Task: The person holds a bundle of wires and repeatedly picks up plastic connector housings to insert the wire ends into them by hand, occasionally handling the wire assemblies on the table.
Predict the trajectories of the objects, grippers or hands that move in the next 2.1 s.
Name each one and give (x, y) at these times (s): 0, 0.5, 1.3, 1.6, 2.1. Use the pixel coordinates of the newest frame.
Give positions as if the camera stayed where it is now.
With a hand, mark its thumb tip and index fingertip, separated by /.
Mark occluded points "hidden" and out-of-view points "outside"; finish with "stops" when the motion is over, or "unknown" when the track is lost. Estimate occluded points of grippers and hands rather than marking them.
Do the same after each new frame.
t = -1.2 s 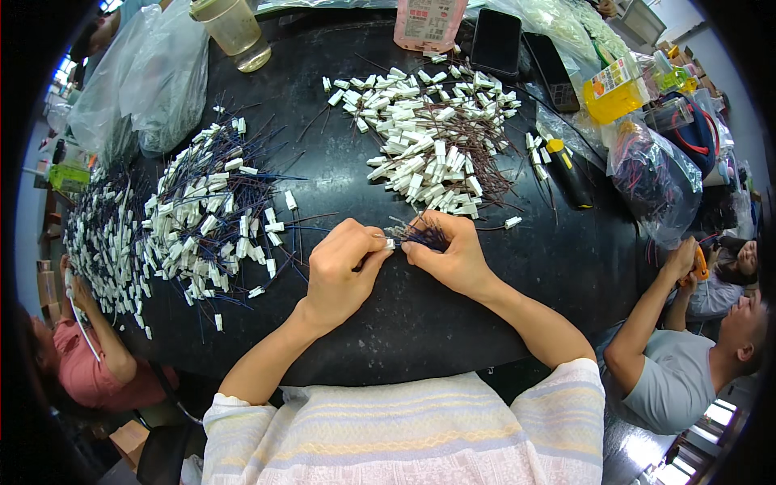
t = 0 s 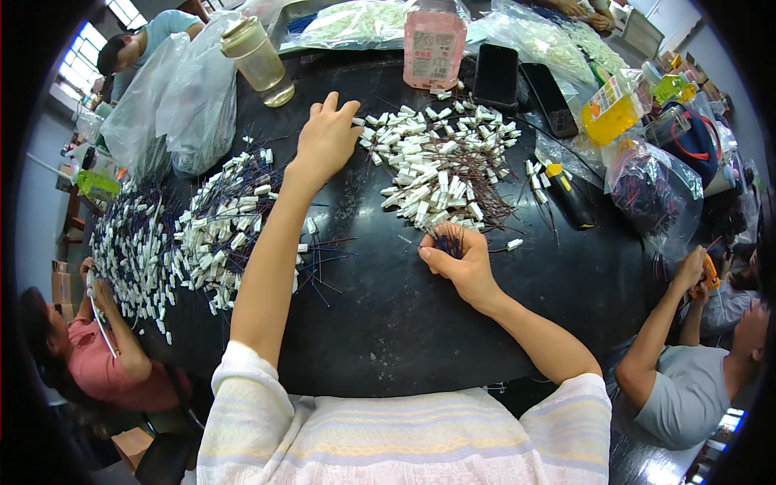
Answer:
bundle of dark blue wires: (446, 245) (462, 246) (438, 270) stops
white connector housing with wire: hidden (380, 240) (391, 268) (401, 274) (400, 267)
left hand: (349, 131)/(348, 114) (365, 223)/(373, 214) (379, 270)/(380, 265) (387, 274)/(389, 269) (387, 270)/(389, 265)
right hand: (423, 251)/(427, 253) (438, 250)/(440, 250) (425, 275)/(431, 272) (423, 276)/(428, 273) (418, 273)/(417, 265)

